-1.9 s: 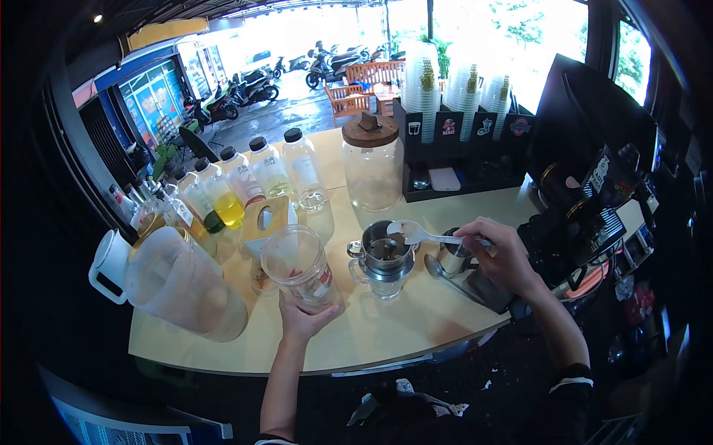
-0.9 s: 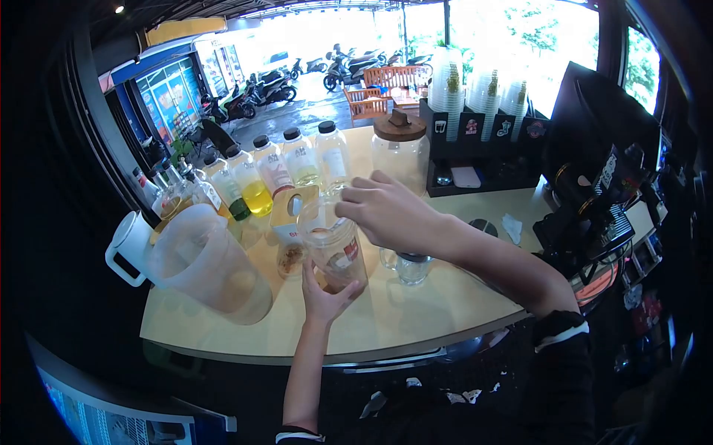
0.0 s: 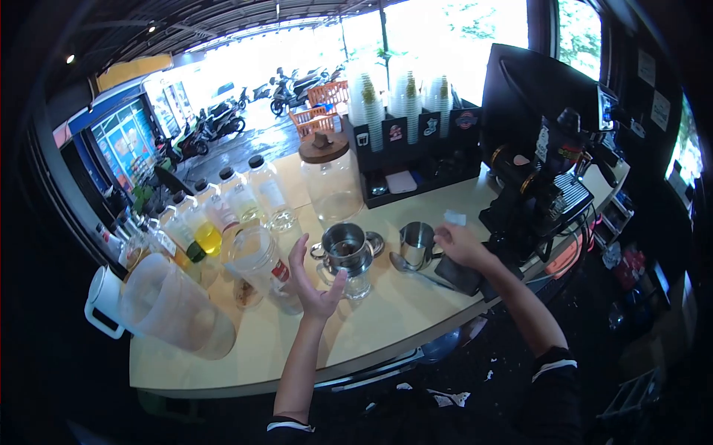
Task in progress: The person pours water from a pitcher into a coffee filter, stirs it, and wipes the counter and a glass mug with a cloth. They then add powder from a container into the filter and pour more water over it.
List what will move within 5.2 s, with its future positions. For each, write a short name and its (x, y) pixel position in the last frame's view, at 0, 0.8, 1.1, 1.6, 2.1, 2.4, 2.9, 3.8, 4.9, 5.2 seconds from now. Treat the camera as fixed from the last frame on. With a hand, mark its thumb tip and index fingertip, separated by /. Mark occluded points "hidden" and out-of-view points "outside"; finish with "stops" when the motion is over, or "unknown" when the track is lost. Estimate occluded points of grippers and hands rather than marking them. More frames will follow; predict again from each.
small stainless steel pitcher: (417, 245) (408, 225) (379, 215) (362, 207) (357, 205) (354, 203) (355, 202) (356, 194) (342, 198) (350, 196)
left hand: (344, 267)/(304, 238) (349, 271)/(329, 247) stops
right hand: (435, 234)/(439, 233) (431, 209)/(432, 213) (397, 194)/(403, 195) (368, 191)/(378, 185) (364, 190)/(369, 182) (358, 190)/(371, 184) (359, 190)/(371, 183) (362, 178)/(372, 170) (343, 186)/(353, 175) (353, 184)/(364, 172)

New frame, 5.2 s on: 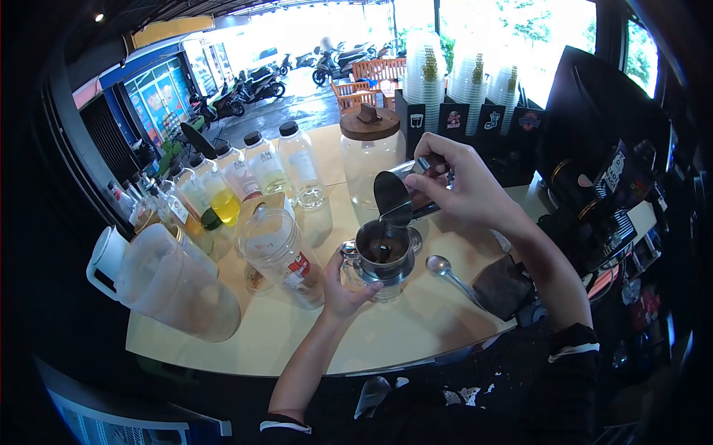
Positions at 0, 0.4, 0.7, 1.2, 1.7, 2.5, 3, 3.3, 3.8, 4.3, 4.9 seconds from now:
small stainless steel pitcher: (405, 194) (422, 197) (423, 198) (405, 200) (396, 198) (457, 211) (457, 231) stops
long metal spoon: (455, 280) (455, 280) (455, 280) (455, 280) (455, 280) (455, 280) (455, 280) (455, 280) (457, 278) (467, 232) (394, 235)
right hand: (410, 177)/(427, 165) (429, 178)/(446, 169) (432, 180)/(447, 171) (411, 183)/(429, 172) (399, 186)/(415, 170) (467, 185)/(478, 190) (477, 214)/(482, 219) (475, 223)/(477, 228) (465, 288)/(472, 284) (490, 256)/(491, 255) (426, 239)/(426, 232)

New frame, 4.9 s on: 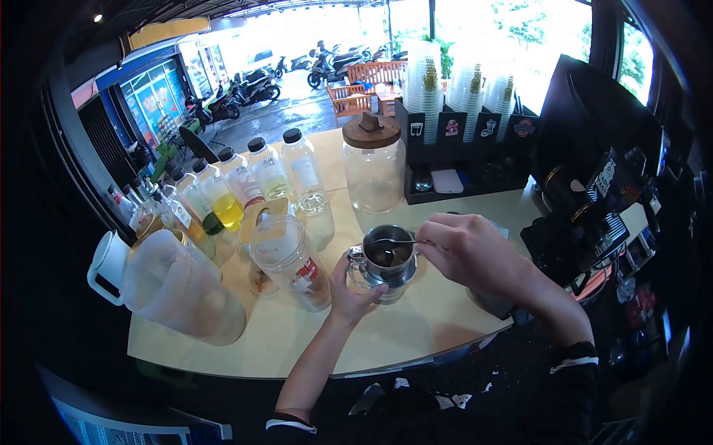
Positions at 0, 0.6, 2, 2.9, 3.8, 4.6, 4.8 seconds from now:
long metal spoon: (401, 241) (412, 247) (406, 245) (402, 257) (410, 256) (410, 255) (413, 246)
metal coffee drip filter: (389, 255) (389, 255) (389, 255) (388, 254) (389, 248) (387, 239) (388, 238)
left hand: (391, 284)/(369, 247) (389, 283)/(366, 243) (389, 283)/(366, 243) (403, 273)/(368, 229) (392, 273)/(379, 220) (378, 267)/(385, 206) (379, 268)/(388, 205)
right hand: (430, 244)/(431, 238) (442, 277)/(426, 260) (431, 272)/(421, 254) (426, 283)/(417, 266) (442, 279)/(428, 264) (442, 279)/(433, 263) (445, 262)/(439, 249)

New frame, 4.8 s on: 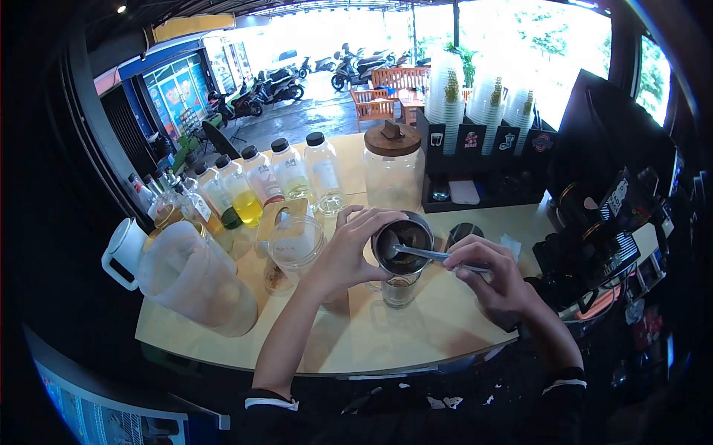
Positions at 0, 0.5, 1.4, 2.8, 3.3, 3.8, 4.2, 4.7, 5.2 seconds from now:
long metal spoon: (424, 254) (433, 243) (441, 243) (426, 256) (430, 264) (425, 263) stops
left hand: (391, 273)/(404, 213) (393, 272)/(408, 214) (395, 271)/(410, 216) (412, 272)/(403, 217) stops
right hand: (454, 271)/(450, 258) (467, 245)/(456, 245) (479, 228)/(462, 232) (445, 290)/(436, 271) (438, 288)/(433, 283) (435, 288)/(429, 281) (425, 288)/(424, 279) (422, 292)/(421, 281) (433, 293)/(429, 282)

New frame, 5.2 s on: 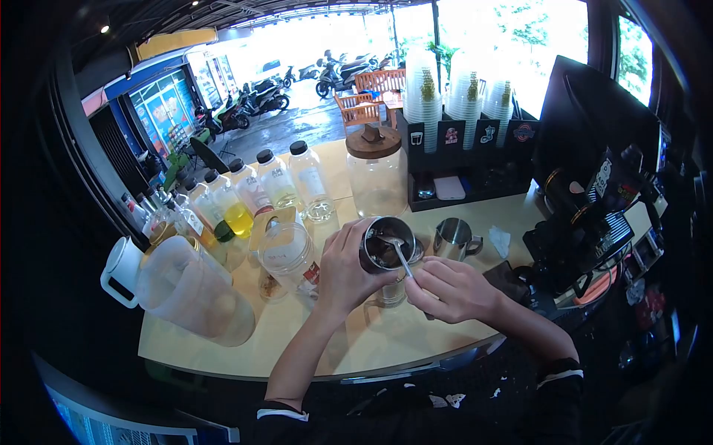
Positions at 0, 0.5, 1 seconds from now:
right hand: (418, 288)/(411, 276) (419, 303)/(409, 292) (427, 308)/(410, 286)

